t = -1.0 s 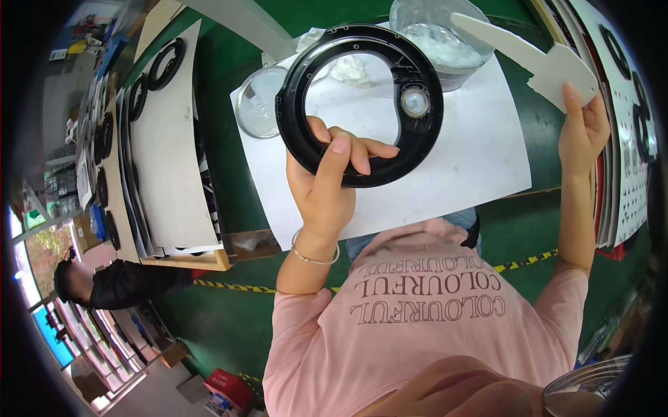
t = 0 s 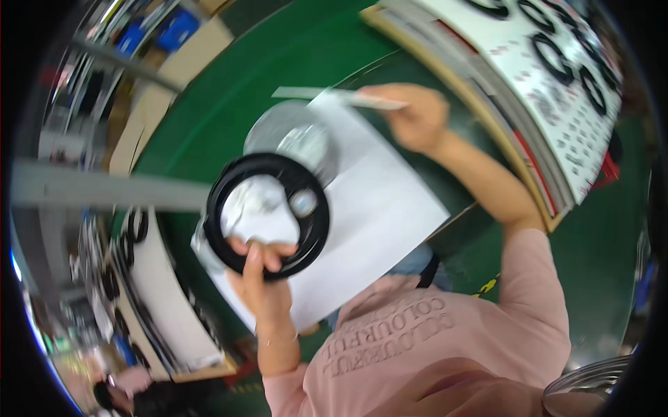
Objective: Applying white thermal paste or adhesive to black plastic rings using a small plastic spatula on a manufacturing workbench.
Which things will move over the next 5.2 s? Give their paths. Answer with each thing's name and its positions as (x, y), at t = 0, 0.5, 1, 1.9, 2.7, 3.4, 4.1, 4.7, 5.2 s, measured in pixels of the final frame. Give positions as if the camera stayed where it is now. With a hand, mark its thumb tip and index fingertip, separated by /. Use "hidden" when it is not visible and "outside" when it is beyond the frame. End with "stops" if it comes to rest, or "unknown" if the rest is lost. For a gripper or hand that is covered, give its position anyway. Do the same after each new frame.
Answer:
black plastic ring: (267, 217) (498, 67) outside hidden hidden hidden hidden hidden hidden
black plastic ring: (139, 224) (139, 224) (139, 224) (139, 224) (139, 224) (142, 239) (237, 292) (261, 261) (259, 232)
white plastic spatula: (344, 98) (334, 95) (309, 85) hidden hidden (377, 34) (322, 107) (340, 113) (330, 241)
left hand: (255, 248)/(245, 245) (472, 48)/(470, 57) outside (512, 25)/(504, 18) (176, 311)/(166, 307) (136, 255)/(137, 248) (239, 310)/(226, 299) (229, 276)/(237, 260) (223, 251)/(233, 236)
right hand: (385, 105)/(379, 97) (365, 113)/(356, 93) (376, 110)/(368, 102) (395, 109)/(387, 103) (422, 33)/(432, 23) (417, 25)/(411, 4) (309, 73)/(307, 44) (379, 105)/(369, 70) (380, 249)/(356, 261)

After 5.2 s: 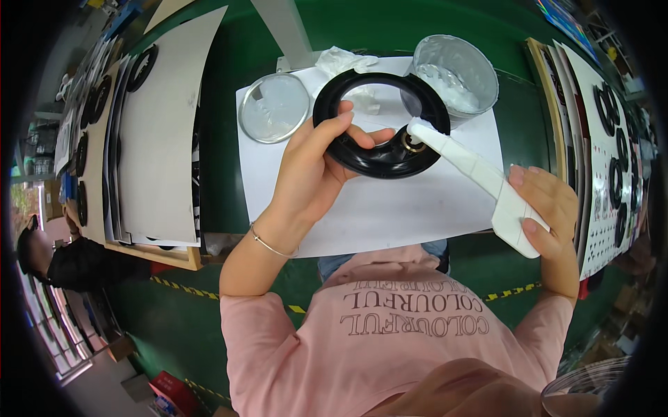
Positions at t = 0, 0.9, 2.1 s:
black plastic ring: (381, 123) (365, 121) (384, 122)
white plastic spatula: (488, 181) (507, 112) (501, 184)
left hand: (339, 113)/(350, 107) (341, 128)/(338, 122) (375, 154)/(361, 128)
right hand: (522, 214)/(525, 212) (544, 146)/(536, 140) (525, 219)/(537, 203)

